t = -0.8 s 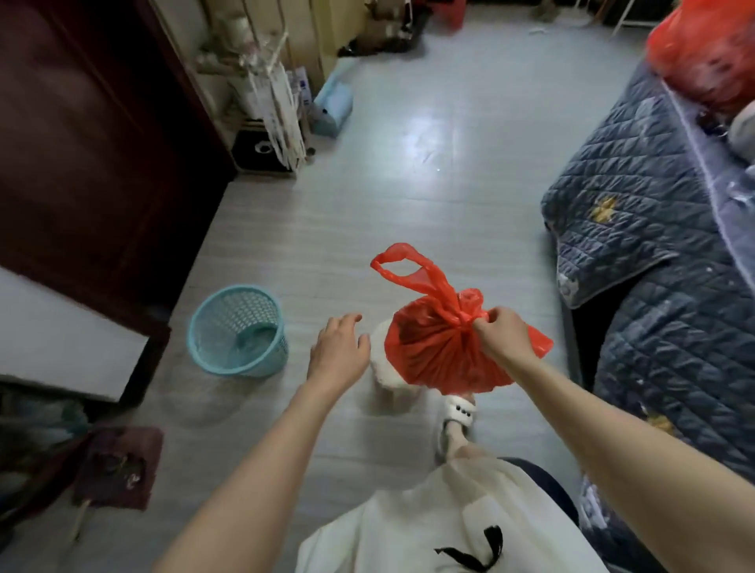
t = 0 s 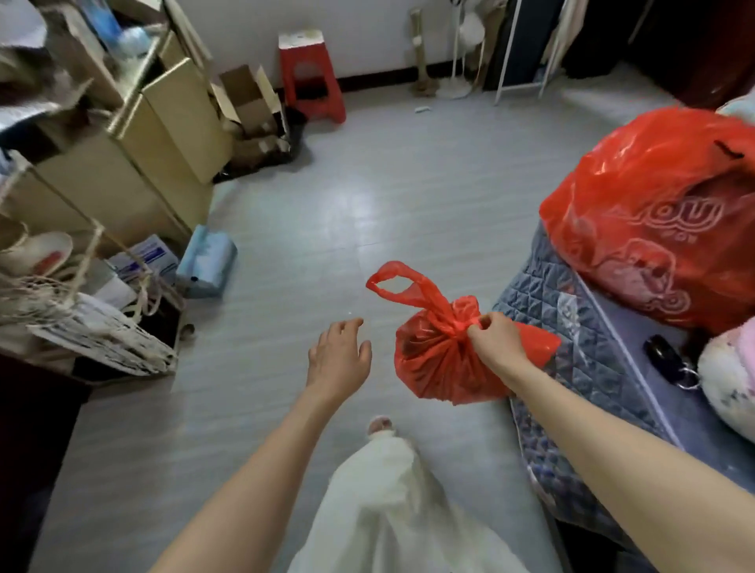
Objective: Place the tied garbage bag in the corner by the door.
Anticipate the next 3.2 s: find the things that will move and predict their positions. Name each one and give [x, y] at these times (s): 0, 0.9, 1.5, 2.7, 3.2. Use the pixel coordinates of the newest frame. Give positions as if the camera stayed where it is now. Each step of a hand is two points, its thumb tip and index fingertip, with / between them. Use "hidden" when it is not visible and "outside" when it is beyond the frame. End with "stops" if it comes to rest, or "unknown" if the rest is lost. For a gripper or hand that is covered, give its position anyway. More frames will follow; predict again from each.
tied red garbage bag: [451, 353] [513, 71] [585, 11] outside outside
left hand: [365, 340]/[357, 317] [486, 30]/[484, 20] outside outside outside
right hand: [473, 324]/[470, 329] [528, 51]/[521, 55] outside/[605, 4] outside outside

